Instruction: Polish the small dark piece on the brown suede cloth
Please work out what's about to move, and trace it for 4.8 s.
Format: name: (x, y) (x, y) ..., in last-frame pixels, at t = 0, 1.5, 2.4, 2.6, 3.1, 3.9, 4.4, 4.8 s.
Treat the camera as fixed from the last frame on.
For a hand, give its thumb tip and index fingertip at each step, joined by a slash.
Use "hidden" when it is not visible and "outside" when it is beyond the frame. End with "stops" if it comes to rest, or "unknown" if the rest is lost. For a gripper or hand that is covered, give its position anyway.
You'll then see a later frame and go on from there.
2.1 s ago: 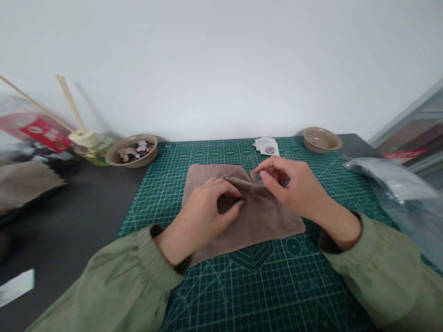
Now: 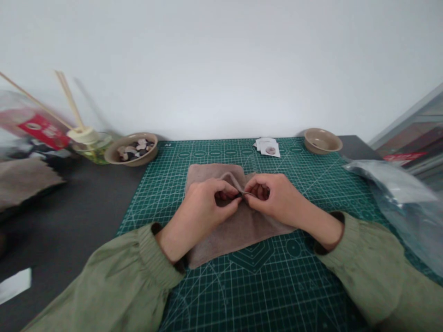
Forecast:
small dark piece: (240, 195) (240, 194) (241, 196) (239, 196) (239, 196) (240, 198) (238, 205) (239, 206)
left hand: (237, 200)/(239, 196) (238, 200)/(239, 198) (239, 201)/(240, 198) (239, 201)/(240, 198) (239, 200)/(240, 199) (238, 201)/(238, 200) (237, 209)/(237, 213) (235, 207)/(239, 211)

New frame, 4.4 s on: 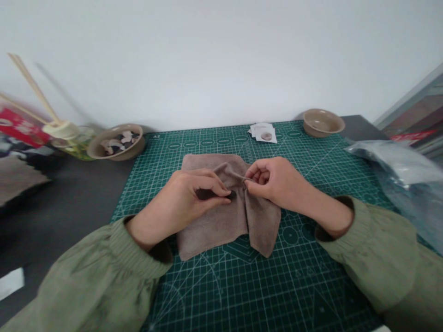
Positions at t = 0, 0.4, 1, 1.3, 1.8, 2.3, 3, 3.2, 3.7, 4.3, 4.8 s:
brown suede cloth: (233, 205) (233, 205) (232, 205) (232, 206) (230, 205) (232, 205) (239, 198) (240, 197) (234, 196) stops
small dark piece: (232, 196) (232, 197) (232, 187) (235, 192) (233, 192) (234, 193) (233, 193) (233, 193) (233, 187) (236, 183) (239, 182)
left hand: (231, 200)/(231, 203) (228, 198)/(233, 201) (233, 192)/(230, 187) (232, 196)/(230, 192) (231, 198)/(231, 192) (231, 198)/(230, 194) (231, 199)/(229, 194) (231, 199)/(228, 194) (234, 192)/(235, 184) (224, 186)/(219, 158) (234, 205)/(231, 167)
right hand: (246, 186)/(246, 185) (247, 186)/(246, 185) (245, 186)/(244, 185) (241, 190)/(240, 188) (238, 193)/(238, 192) (249, 180)/(243, 182) (267, 157)/(258, 156) (272, 158)/(261, 159) (259, 160)/(249, 157) (239, 187)/(237, 181) (241, 186)/(240, 180)

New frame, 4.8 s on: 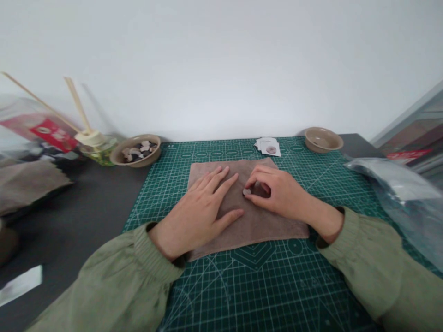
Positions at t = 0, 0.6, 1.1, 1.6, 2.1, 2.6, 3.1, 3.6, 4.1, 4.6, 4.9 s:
left hand: (242, 213)/(239, 177) (248, 211)/(241, 176) (237, 201)/(236, 174) (240, 203)/(236, 174) (240, 203)/(236, 175) (244, 210)/(237, 175) stops

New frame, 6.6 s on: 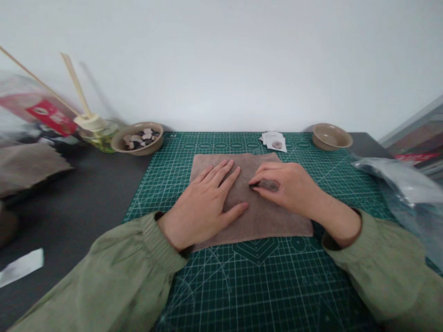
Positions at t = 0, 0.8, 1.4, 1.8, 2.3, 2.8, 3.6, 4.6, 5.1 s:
small dark piece: (253, 185) (245, 186) (244, 188) (254, 187) (244, 188) (236, 189) (248, 186) (250, 186) (244, 186)
right hand: (251, 187)/(244, 187) (251, 188)/(244, 187) (253, 189)/(246, 189) (251, 190)/(245, 189) (250, 191)/(243, 190) (244, 191)/(235, 188) (250, 189)/(246, 186) stops

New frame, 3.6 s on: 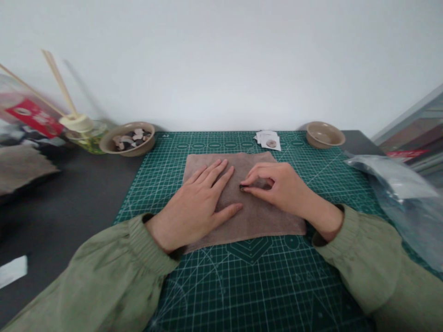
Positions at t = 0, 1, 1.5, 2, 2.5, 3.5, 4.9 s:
small dark piece: (244, 186) (246, 187) (239, 186) (248, 187) (253, 186) (242, 184) (249, 181)

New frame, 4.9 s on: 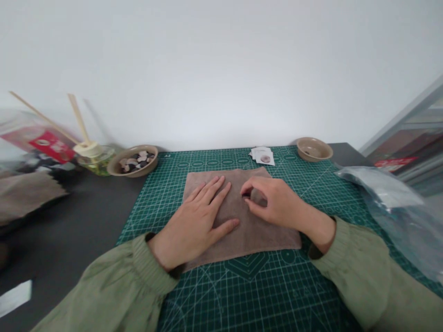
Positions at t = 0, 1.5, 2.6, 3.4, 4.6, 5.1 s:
small dark piece: (246, 196) (238, 202) (235, 201) (246, 199) (233, 202) (247, 201)
right hand: (248, 201)/(241, 197) (244, 204)/(240, 205) (241, 204)/(231, 202) (247, 200)/(243, 199) (244, 204)/(237, 204) (247, 203)/(238, 198)

